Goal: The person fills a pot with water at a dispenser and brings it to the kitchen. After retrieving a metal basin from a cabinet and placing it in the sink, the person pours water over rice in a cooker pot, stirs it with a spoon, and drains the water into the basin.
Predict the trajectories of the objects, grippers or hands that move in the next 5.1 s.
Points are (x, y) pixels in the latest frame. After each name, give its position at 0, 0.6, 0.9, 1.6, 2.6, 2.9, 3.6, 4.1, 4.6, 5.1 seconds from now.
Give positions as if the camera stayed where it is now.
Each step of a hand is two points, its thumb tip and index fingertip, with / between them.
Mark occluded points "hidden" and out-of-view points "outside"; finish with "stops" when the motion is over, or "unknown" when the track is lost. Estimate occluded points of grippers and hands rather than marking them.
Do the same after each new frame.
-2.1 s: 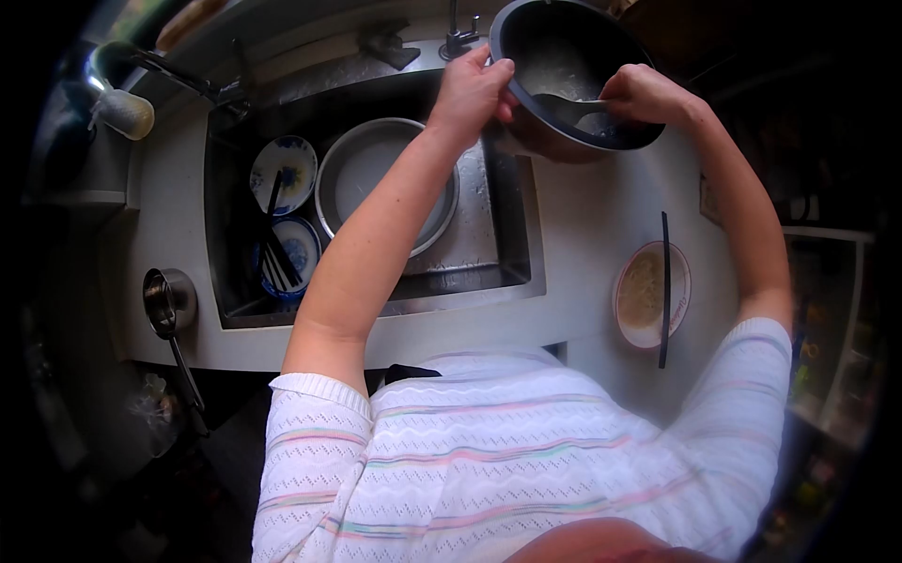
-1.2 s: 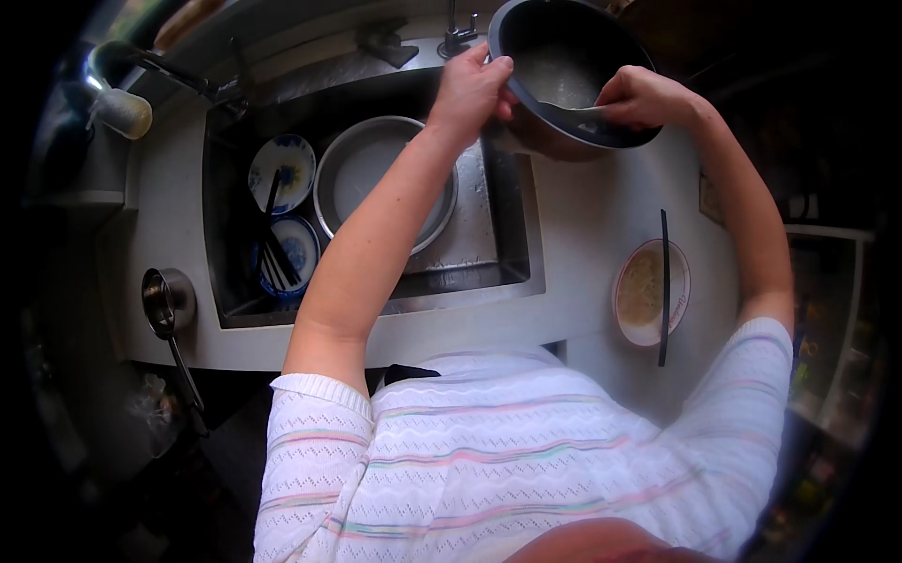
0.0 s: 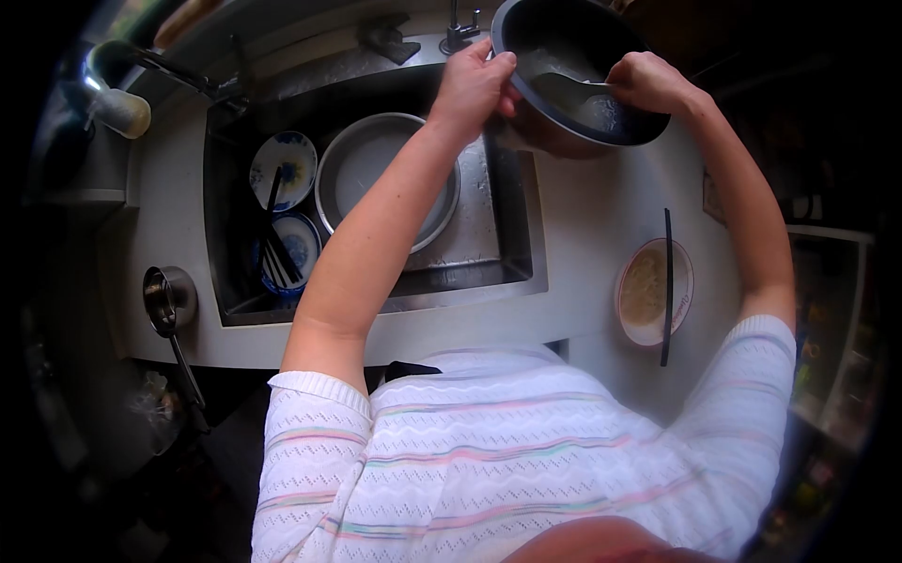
white rice paddle spoon: (586, 84) (599, 113) (585, 104) (574, 97) (595, 83) (586, 106) (579, 73) (583, 105) (602, 61) (582, 113)
right hand: (619, 92)/(611, 84) (628, 111)/(622, 108) (615, 107)/(609, 104) (609, 105)/(597, 97) (625, 89)/(617, 86) (618, 111)/(611, 109) (612, 79)/(603, 73) (616, 108)/(610, 104) (632, 71)/(625, 65) (620, 116)/(617, 112)

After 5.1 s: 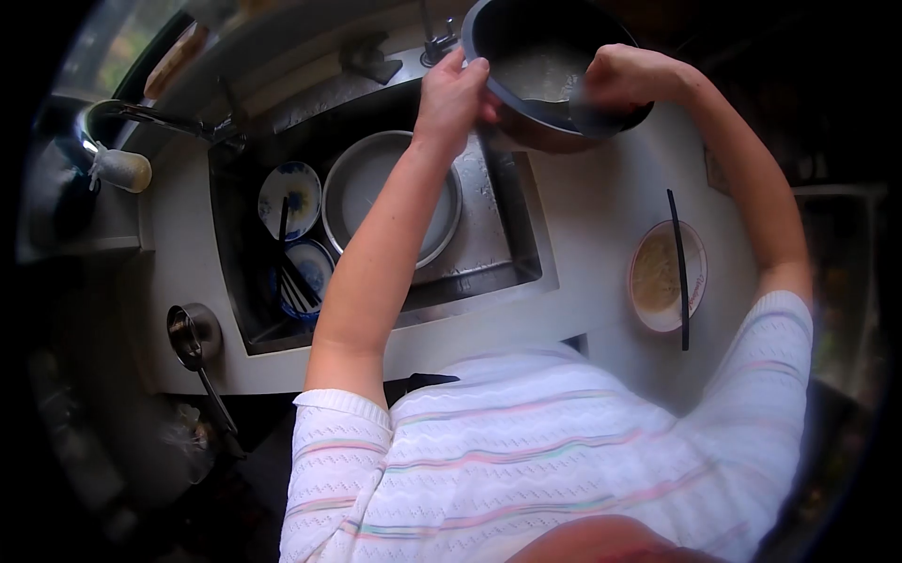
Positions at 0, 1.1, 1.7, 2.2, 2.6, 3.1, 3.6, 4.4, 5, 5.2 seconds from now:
white rice paddle spoon: (565, 106) (562, 103) (560, 69) (567, 103) (583, 48) (567, 101) (577, 49) (562, 74) (563, 90) (563, 99)
right hand: (602, 103)/(600, 99) (594, 101)/(588, 98) (594, 72)/(587, 67) (603, 97)/(596, 91) (615, 54)/(608, 49) (602, 102)/(599, 100) (609, 52)/(603, 45) (598, 75)/(590, 68) (592, 93)/(584, 87) (598, 94)/(593, 93)

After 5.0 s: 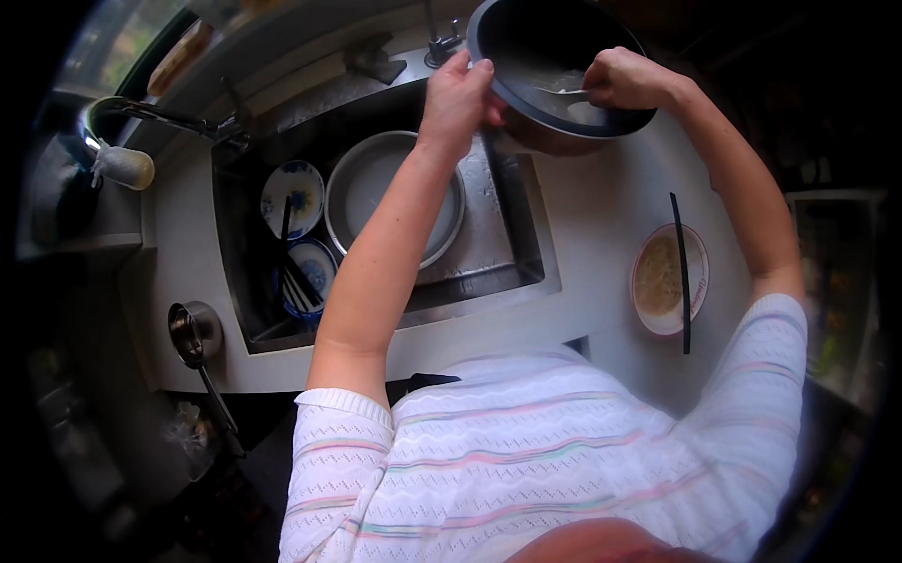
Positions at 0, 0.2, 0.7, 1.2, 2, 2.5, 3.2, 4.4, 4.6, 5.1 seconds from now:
white rice paddle spoon: (569, 93) (570, 103) (584, 52) (567, 105) (595, 72) (569, 104) (578, 91) (580, 83) (587, 42) (620, 33)
right hand: (598, 97)/(590, 91) (604, 99)/(599, 97) (619, 57)/(610, 53) (597, 101)/(590, 99) (623, 69)/(618, 66) (600, 106)/(600, 103) (605, 93)/(605, 93) (624, 84)/(614, 78) (641, 74)/(628, 64) (664, 70)/(658, 67)

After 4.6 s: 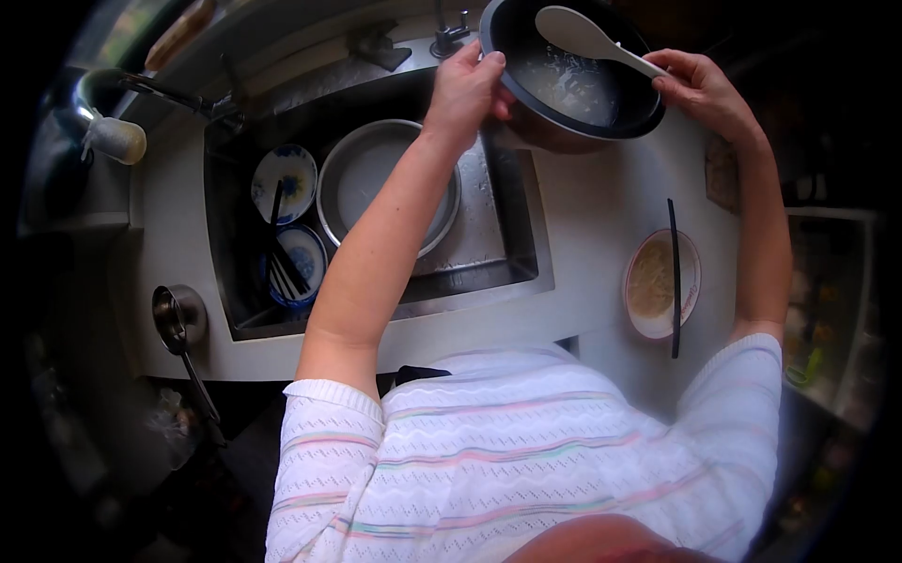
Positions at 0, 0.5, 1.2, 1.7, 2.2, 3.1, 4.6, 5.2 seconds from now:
dark rice cooker pot: (574, 72) (571, 66) (554, 66) (537, 113) (500, 180) (473, 191) (459, 189) (444, 189)
white rice paddle spoon: (603, 45) (634, 39) (660, 7) outside (586, 21) (473, 9) (429, 6) (390, 17)
left hand: (498, 56)/(512, 53) (500, 52)/(511, 50) (466, 66)/(481, 56) (436, 132)/(458, 129) (425, 221)/(446, 212) (429, 243)/(449, 238) (426, 243)/(444, 241) (425, 243)/(442, 248)
right hand: (653, 82)/(641, 70) (675, 80)/(668, 76) (643, 54)/(642, 45) (649, 65)/(645, 50) (581, 100)/(578, 77) (497, 94)/(504, 66) (459, 84)/(466, 57) (423, 90)/(432, 61)

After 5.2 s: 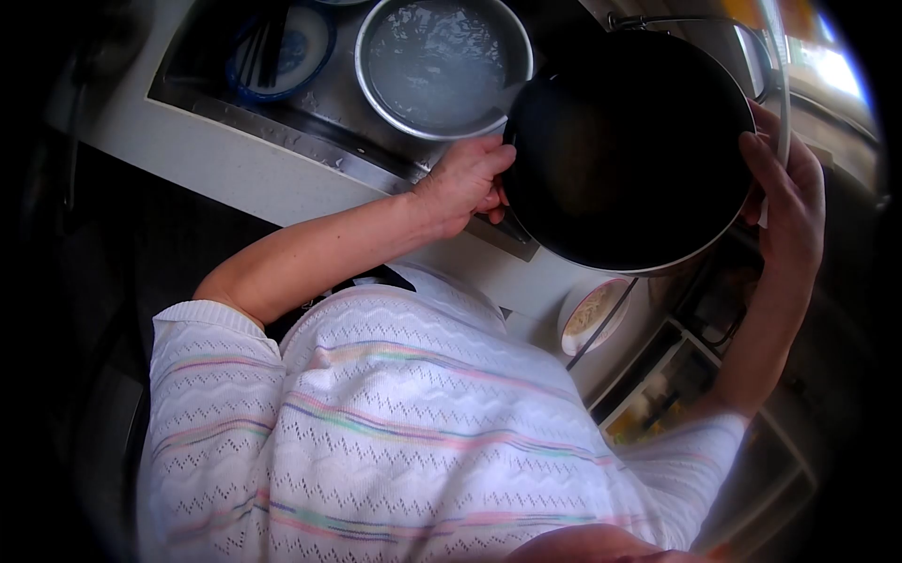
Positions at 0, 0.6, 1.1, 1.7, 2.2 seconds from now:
dark rice cooker pot: (629, 151) (627, 143) (624, 136) (619, 129) (618, 122)
white rice paddle spoon: (784, 96) (776, 80) (769, 67) (760, 54) (758, 44)
right hand: (746, 133)/(738, 108) (739, 108)/(734, 88) (734, 93)/(726, 75) (723, 72)/(716, 58) (724, 59)/(714, 50)

